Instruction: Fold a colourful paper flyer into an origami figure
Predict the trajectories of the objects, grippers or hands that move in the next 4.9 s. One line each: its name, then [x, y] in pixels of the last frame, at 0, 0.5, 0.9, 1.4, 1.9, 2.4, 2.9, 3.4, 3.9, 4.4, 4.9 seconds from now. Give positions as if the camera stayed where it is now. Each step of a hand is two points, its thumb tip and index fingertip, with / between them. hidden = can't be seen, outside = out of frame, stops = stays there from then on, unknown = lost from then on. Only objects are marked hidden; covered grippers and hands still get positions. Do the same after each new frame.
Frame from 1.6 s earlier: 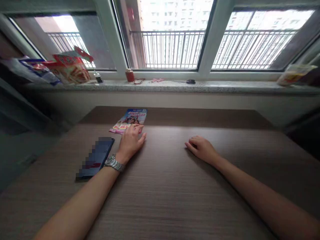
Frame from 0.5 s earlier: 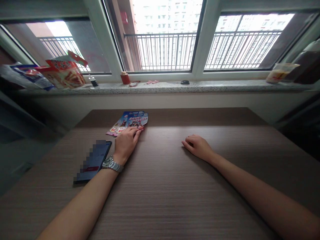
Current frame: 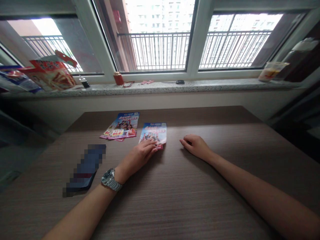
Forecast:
colourful paper flyer: [153, 135] [167, 143] [168, 150] [167, 153] [168, 153] [170, 156] [170, 155] [169, 158] [168, 150] stops
left hand: [157, 150]/[161, 146] [169, 167]/[176, 157] [166, 155]/[169, 145] [162, 150]/[160, 138] [163, 151]/[160, 139] [165, 154]/[161, 137] [164, 153]/[160, 138] [164, 155]/[163, 139] [168, 156]/[167, 143] [164, 157]/[168, 143] [169, 160]/[170, 145]
right hand: [181, 140]/[188, 147] [178, 144]/[174, 135] [178, 151]/[171, 141] [178, 153]/[170, 144] [176, 148]/[171, 139] [173, 151]/[169, 139] [173, 149]/[173, 135] [175, 150]/[171, 137] [175, 148]/[173, 138] [174, 147]/[171, 138] [172, 150]/[169, 139]

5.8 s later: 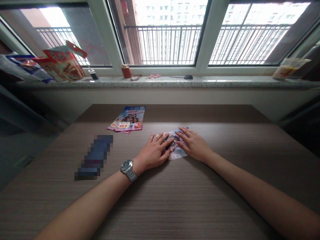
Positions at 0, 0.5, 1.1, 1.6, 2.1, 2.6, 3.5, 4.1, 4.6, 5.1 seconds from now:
colourful paper flyer: [172, 144] [173, 145] [174, 146] [174, 146] [174, 145] [173, 145] [174, 144] [174, 144] [173, 133] [176, 143]
left hand: [171, 151]/[176, 139] [174, 152]/[170, 135] [174, 153]/[170, 135] [161, 147]/[155, 131] [173, 149]/[168, 127] [173, 153]/[168, 135] [173, 153]/[168, 135] [173, 151]/[175, 141] [170, 148]/[170, 138] [171, 149]/[173, 139]

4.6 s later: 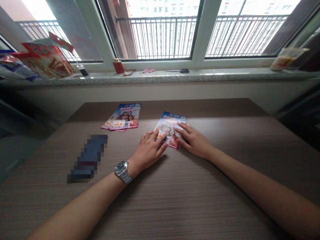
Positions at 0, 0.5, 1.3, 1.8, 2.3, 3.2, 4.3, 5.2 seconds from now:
colourful paper flyer: [170, 129] [173, 140] [168, 136] stops
left hand: [167, 145]/[167, 135] [167, 146]/[170, 136] [168, 148]/[167, 136] [168, 149]/[167, 135] [169, 152]/[169, 135] [169, 158]/[170, 137] stops
right hand: [178, 140]/[173, 129] [179, 144]/[172, 136] stops

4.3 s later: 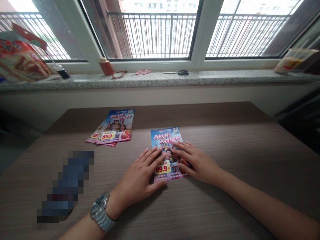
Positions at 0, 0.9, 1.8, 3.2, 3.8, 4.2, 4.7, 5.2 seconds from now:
colourful paper flyer: [168, 153] [169, 154] [168, 153] [170, 153] [171, 156] [172, 156] [172, 158] [174, 162]
left hand: [166, 183]/[168, 155] [166, 182]/[170, 156] [166, 181]/[170, 157] [161, 170]/[169, 165] [160, 164]/[164, 151] [160, 162]/[157, 139] [163, 165]/[166, 153] [164, 168]/[168, 155]

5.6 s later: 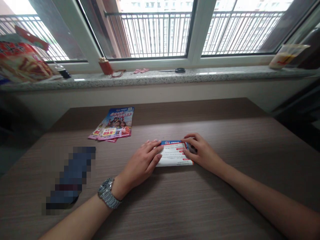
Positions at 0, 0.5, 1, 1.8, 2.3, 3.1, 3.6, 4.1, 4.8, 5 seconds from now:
left hand: [161, 156]/[166, 148] [162, 158]/[167, 148] [164, 154]/[167, 148] [164, 148]/[164, 143] stops

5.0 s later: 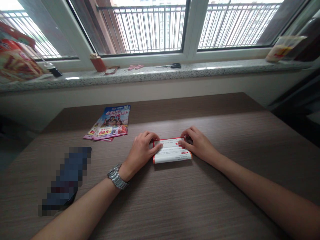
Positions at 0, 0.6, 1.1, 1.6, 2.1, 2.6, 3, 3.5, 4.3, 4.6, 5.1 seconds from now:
left hand: [161, 145]/[159, 142] [161, 144]/[159, 142] [161, 145]/[159, 142] [161, 144]/[161, 141] [163, 148]/[168, 146] [162, 149]/[170, 146] [162, 148]/[171, 147] [167, 152]/[172, 149] [168, 157]/[172, 149] stops
right hand: [180, 141]/[182, 139] [180, 142]/[182, 140] [180, 142]/[182, 139] [179, 142]/[175, 140] [179, 143]/[174, 139] [179, 144]/[175, 143] [180, 146]/[173, 144] [180, 143]/[175, 141] [177, 158]/[172, 142] [177, 160]/[172, 142] [177, 161]/[172, 142]

